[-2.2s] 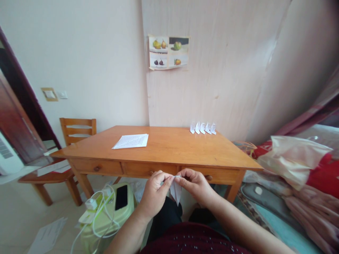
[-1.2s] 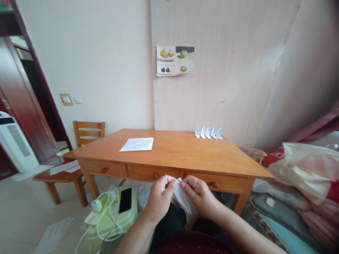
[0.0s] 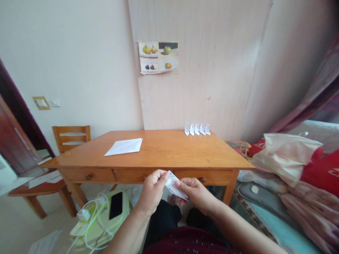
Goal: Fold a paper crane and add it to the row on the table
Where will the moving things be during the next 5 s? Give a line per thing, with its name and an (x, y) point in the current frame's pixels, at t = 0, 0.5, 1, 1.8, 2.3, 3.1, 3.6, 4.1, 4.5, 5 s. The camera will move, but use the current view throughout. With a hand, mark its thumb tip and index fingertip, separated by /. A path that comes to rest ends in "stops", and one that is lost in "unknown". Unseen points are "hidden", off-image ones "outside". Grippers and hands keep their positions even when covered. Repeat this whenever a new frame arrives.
white printed paper crane: (174, 186) (176, 180) (171, 178) (180, 180) (181, 176) (180, 177) (179, 176) (180, 152) (183, 143) (183, 142)
left hand: (170, 173)/(171, 179) (172, 171)/(172, 176) (166, 168)/(165, 173) (175, 177)/(179, 186) (179, 183)/(179, 190) (179, 182)/(177, 189) (178, 182)/(177, 189) (180, 156)/(177, 161) (183, 150)/(184, 149) (179, 140)/(179, 140)
right hand: (177, 182)/(177, 195) (174, 188)/(179, 194) (185, 185)/(182, 194) (183, 184)/(184, 190) (184, 180)/(183, 185) (185, 181)/(185, 189) (184, 184)/(185, 193) (183, 158)/(185, 164) (185, 149)/(187, 153) (186, 147)/(187, 150)

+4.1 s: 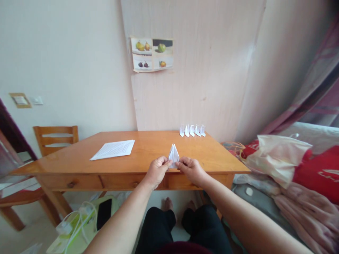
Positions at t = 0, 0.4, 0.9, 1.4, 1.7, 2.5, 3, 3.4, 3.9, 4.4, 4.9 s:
white printed paper crane: (174, 157) (178, 146) (177, 145) (177, 144) (177, 144) (177, 147) (177, 150) stops
left hand: (174, 161)/(170, 166) (177, 154)/(178, 152) (173, 142)/(173, 142) (172, 144)/(173, 144) (174, 143)/(174, 144) (176, 147)/(175, 145) (177, 150)/(177, 150) (176, 152)/(177, 150) (177, 146)/(177, 145) (177, 147)/(178, 146) (179, 144)/(181, 145)
right hand: (176, 163)/(179, 169) (180, 152)/(182, 156) (180, 149)/(182, 152) (180, 148)/(182, 150) (180, 149)/(181, 151) (185, 149)/(181, 145) (178, 149)/(178, 145) (179, 154)/(177, 146) (179, 156)/(176, 146) (179, 156)/(176, 145) (180, 142)/(178, 141)

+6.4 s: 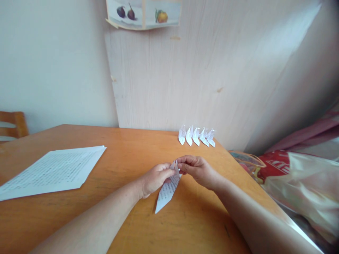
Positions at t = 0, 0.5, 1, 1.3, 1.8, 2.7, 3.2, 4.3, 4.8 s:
right hand: (178, 166)/(175, 167) (179, 166)/(174, 160) (180, 166)/(174, 163) (180, 166)/(176, 165) (179, 166)/(176, 164) (180, 165)/(177, 165) stops

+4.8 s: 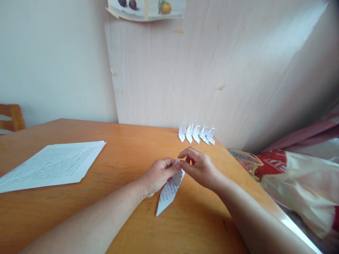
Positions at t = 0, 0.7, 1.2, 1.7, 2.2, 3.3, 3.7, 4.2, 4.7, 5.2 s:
left hand: (184, 166)/(180, 172) (184, 165)/(179, 172) (183, 164)/(179, 171) (181, 163)/(178, 168) (180, 162)/(179, 167) (176, 160)/(177, 163) stops

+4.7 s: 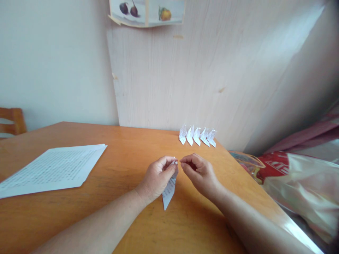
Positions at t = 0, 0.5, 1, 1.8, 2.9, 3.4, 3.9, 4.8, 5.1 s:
white printed paper crane: (170, 183) (171, 184) (171, 184) (175, 187) (181, 187) (181, 189) (180, 190) (179, 183) (180, 183)
left hand: (179, 165)/(179, 164) (178, 165)/(180, 165) (178, 165)/(180, 165) (178, 166)/(175, 167) (179, 170)/(181, 169) (186, 174)/(182, 174) (184, 171)/(179, 174) (184, 173)/(181, 174) (186, 172)/(182, 177)
right hand: (183, 165)/(181, 166) (182, 165)/(182, 169) (183, 164)/(183, 167) (178, 166)/(180, 167) (182, 165)/(186, 170) (182, 166)/(183, 168) (182, 168)/(186, 170) (184, 166)/(183, 168) (184, 166)/(186, 171)

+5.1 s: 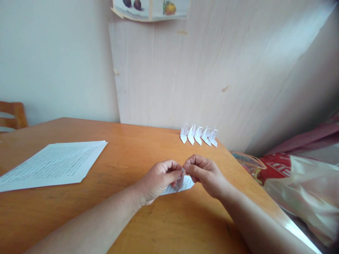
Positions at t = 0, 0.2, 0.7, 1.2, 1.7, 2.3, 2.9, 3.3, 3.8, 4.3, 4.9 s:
white printed paper crane: (181, 182) (181, 183) (182, 184) (182, 184) (182, 184) (181, 184) (180, 187) (181, 189) (180, 189) (176, 188) (171, 191)
left hand: (188, 171)/(183, 176) (188, 172)/(182, 176) (189, 175)/(184, 177) (188, 174)/(183, 175) (188, 174)/(183, 176) (187, 173)/(183, 174) (186, 171)/(182, 174) (186, 170)/(181, 174) (184, 169)/(181, 172) (185, 170)/(185, 167) (183, 169)/(184, 171)
right hand: (185, 166)/(187, 170) (185, 167)/(188, 171) (186, 168)/(190, 172) (186, 169)/(193, 174) (186, 170)/(192, 174) (188, 166)/(191, 169) (185, 171)/(187, 171) (185, 172)/(187, 171) (184, 177)/(184, 174) (179, 171)/(184, 175) (186, 171)/(186, 170)

